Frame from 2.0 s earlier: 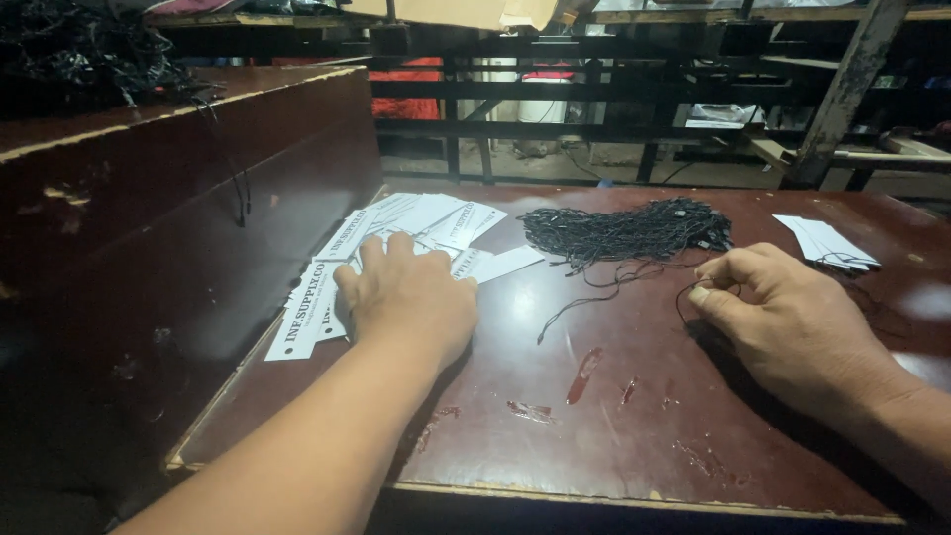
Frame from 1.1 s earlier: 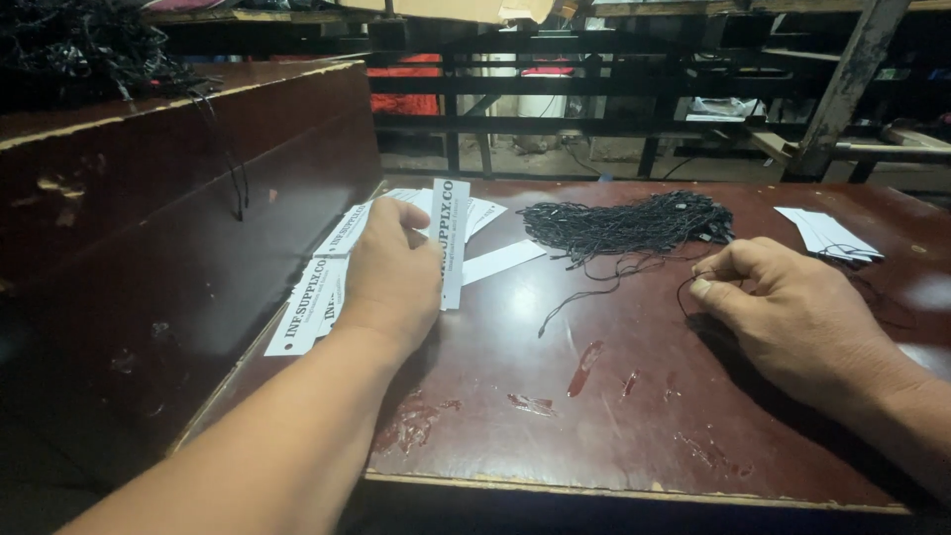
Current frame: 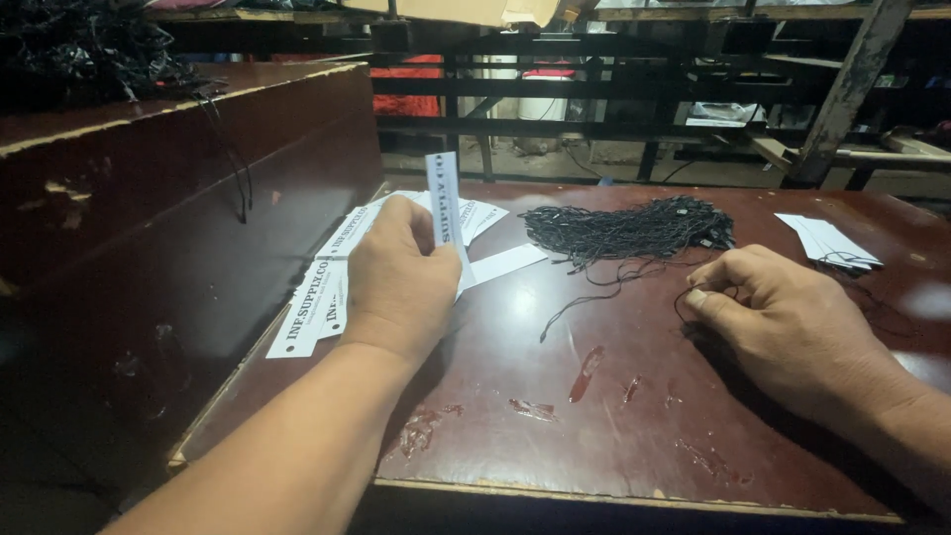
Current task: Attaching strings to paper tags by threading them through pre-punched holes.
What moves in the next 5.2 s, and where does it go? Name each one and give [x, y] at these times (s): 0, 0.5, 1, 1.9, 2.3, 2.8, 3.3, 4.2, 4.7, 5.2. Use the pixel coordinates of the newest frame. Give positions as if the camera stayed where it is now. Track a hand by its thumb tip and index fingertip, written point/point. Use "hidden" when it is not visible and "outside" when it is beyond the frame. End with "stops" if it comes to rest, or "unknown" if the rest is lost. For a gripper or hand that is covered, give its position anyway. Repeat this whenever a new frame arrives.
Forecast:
white printed paper tag: [447, 221] [451, 219] [458, 205] [566, 246] [691, 298] [706, 300] [739, 304] [778, 294] [777, 278] [790, 258]
black tag string: [679, 302] [680, 299] [681, 300] [691, 303] [697, 299] [721, 291] [689, 299] [682, 309] [658, 275] [651, 260]
left hand: [439, 251]/[434, 248] [446, 224]/[455, 262] [478, 219]/[460, 205] [544, 297]/[557, 219] [685, 317]/[712, 305] [692, 328]/[731, 292] [681, 291]/[691, 298] [654, 289]/[656, 309] [607, 270]/[620, 284] [570, 250]/[587, 245]
right hand: [693, 303]/[691, 308] [695, 300]/[691, 306] [697, 299]/[692, 302] [691, 298]/[692, 308] [686, 295]/[684, 297] [704, 283]/[705, 291] [679, 325]/[695, 312] [709, 305]/[674, 312] [709, 267]/[685, 298] [733, 257]/[694, 278]

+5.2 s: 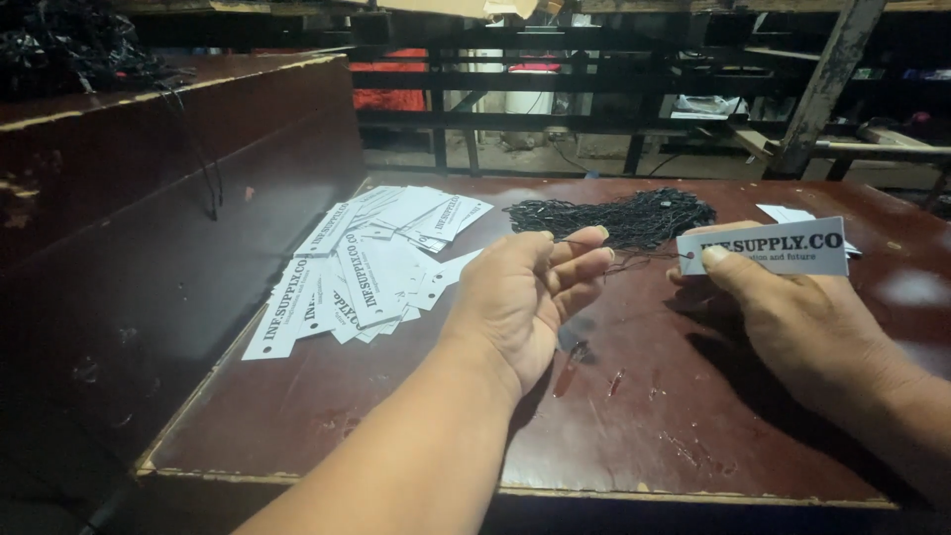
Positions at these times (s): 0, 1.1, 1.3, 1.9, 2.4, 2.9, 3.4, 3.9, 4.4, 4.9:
white printed paper tag: [762, 248] [852, 204] [856, 201] [841, 172] [808, 181] [862, 245] stops
black tag string: [632, 253] [686, 277] [694, 277] [688, 274] [739, 273] [832, 279] hidden hidden hidden hidden
left hand: [550, 244]/[567, 239] [620, 311]/[618, 326] [622, 315]/[618, 329] [608, 311]/[606, 330] [609, 306]/[613, 306] [606, 306]/[610, 313] [607, 312]/[615, 320] stops
right hand: [712, 248]/[673, 270] [751, 230]/[729, 250] [768, 248]/[745, 253] [760, 238]/[759, 240] [763, 233]/[782, 237] [899, 218]/[910, 222] [731, 268]/[719, 252] [708, 261]/[706, 264] [712, 274]/[697, 272] [716, 259]/[707, 269]

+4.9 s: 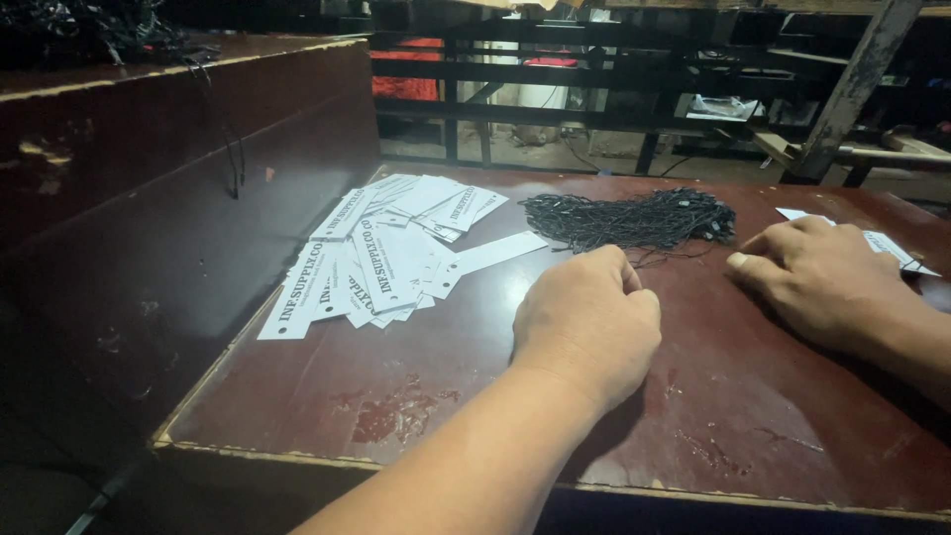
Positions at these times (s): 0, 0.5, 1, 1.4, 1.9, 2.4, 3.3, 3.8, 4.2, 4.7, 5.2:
black tag string: [713, 251] [716, 250] [714, 251] [751, 238] [796, 257] [718, 280] [732, 266] [675, 299] [646, 282] [667, 305] [667, 299]
left hand: [628, 303]/[633, 317] [630, 302]/[635, 316] [628, 305]/[636, 320] [626, 304]/[634, 318] [656, 304]/[652, 304] [707, 343]/[708, 285] [603, 270]/[622, 266] [608, 282]/[630, 276] [647, 286]/[658, 235] [656, 296]/[662, 238] [655, 290]/[661, 254]
right hand: [737, 261]/[726, 271] [751, 263]/[758, 276] [746, 259]/[748, 263] [831, 223]/[796, 240] [886, 226]/[905, 212] [721, 327]/[725, 293] [862, 240]/[868, 226] [805, 248]/[794, 246] [670, 323]/[658, 280] [653, 328]/[672, 332] [658, 322]/[683, 330]

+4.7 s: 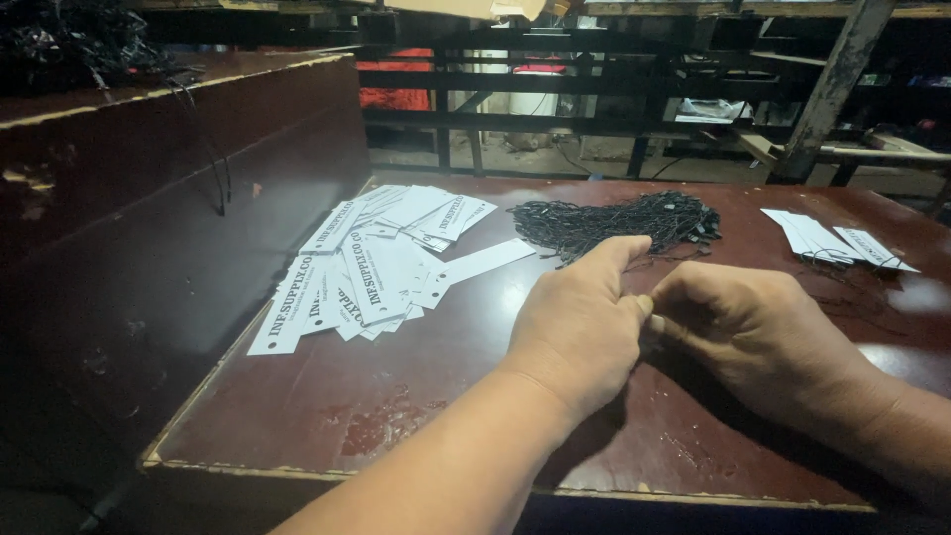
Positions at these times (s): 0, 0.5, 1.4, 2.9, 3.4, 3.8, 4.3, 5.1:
black tag string: [651, 309] [651, 303] [717, 287] [736, 297] stops
white printed paper tag: hidden hidden [379, 264] [379, 264] [396, 254] [406, 256] [418, 248] [416, 226]
left hand: [639, 301]/[644, 244] [637, 295]/[643, 259] [483, 260]/[487, 245] [401, 279]/[371, 273] [390, 280]/[376, 272] [389, 278]/[381, 286] [411, 257]/[384, 266] [398, 272]/[416, 213]
right hand: [638, 332]/[657, 335] [643, 326]/[668, 333] [712, 258]/[723, 273] stops

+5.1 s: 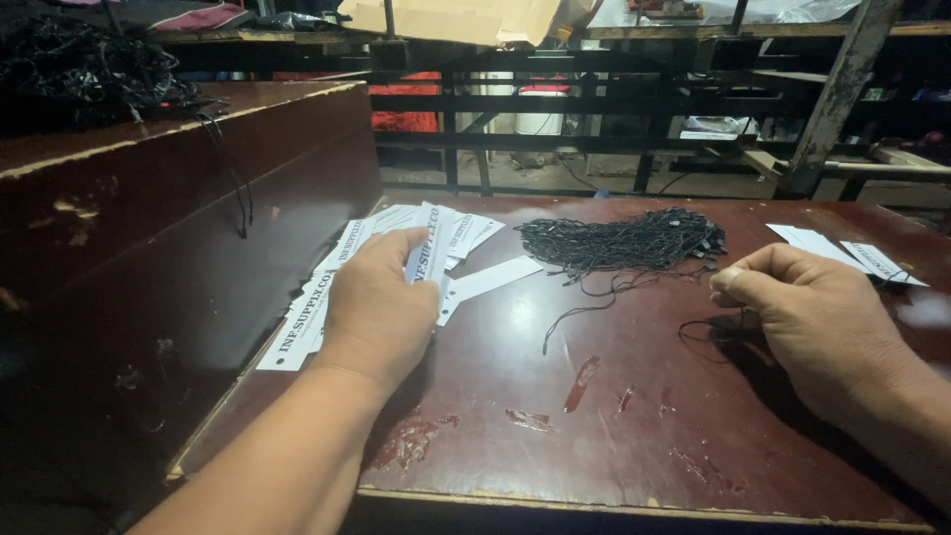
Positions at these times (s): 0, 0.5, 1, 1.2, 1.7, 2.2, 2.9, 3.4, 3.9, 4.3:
black tag string: [739, 314] [738, 314] [739, 314] [739, 314] [658, 315] [668, 314] [669, 306] hidden hidden hidden
white printed paper tag: [426, 250] [417, 237] [455, 260] [475, 254] [601, 283] [659, 300] [647, 359] [651, 371] [653, 375] [662, 356]
left hand: [408, 291]/[425, 233] [397, 288]/[424, 236] [454, 256]/[449, 267] [443, 266]/[450, 271] [549, 306]/[603, 272] [638, 326]/[655, 321] [635, 338]/[671, 306] [648, 322]/[677, 316] [660, 320]/[680, 320] [665, 325]/[663, 319]
right hand: [716, 277]/[728, 289] [714, 277]/[726, 292] [715, 277]/[727, 292] [714, 278]/[726, 293] [653, 333]/[675, 335] [670, 322]/[687, 327] [670, 310]/[682, 315] [668, 319]/[678, 317] [672, 313]/[681, 321] [668, 330]/[677, 323]

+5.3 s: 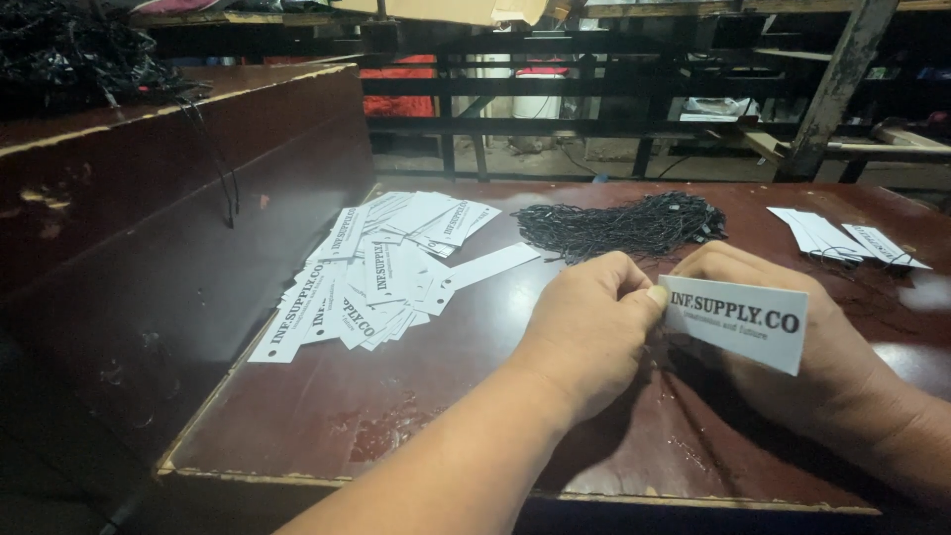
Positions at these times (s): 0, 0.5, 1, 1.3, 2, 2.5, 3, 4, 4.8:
black tag string: hidden hidden [656, 304] [665, 289] [658, 292] [667, 269] [662, 268] [656, 266] [672, 265]
white printed paper tag: [733, 321] [727, 325] [754, 275] [791, 227] [769, 225] [754, 196] [750, 209] [773, 204] [777, 206]
left hand: [659, 293]/[647, 317] [651, 290]/[643, 317] [634, 283]/[642, 307] [618, 290]/[626, 303] [623, 276]/[608, 286] [608, 269]/[574, 270] [582, 273]/[586, 264] [564, 259]/[587, 259] [586, 278]/[614, 279]
right hand: [665, 324]/[670, 315] [657, 339]/[664, 324] [672, 306]/[664, 306] [713, 260]/[696, 302] [698, 283]/[691, 301] [727, 256]/[733, 236] [736, 256]/[773, 216] [757, 249]/[781, 230] [756, 248]/[768, 214]

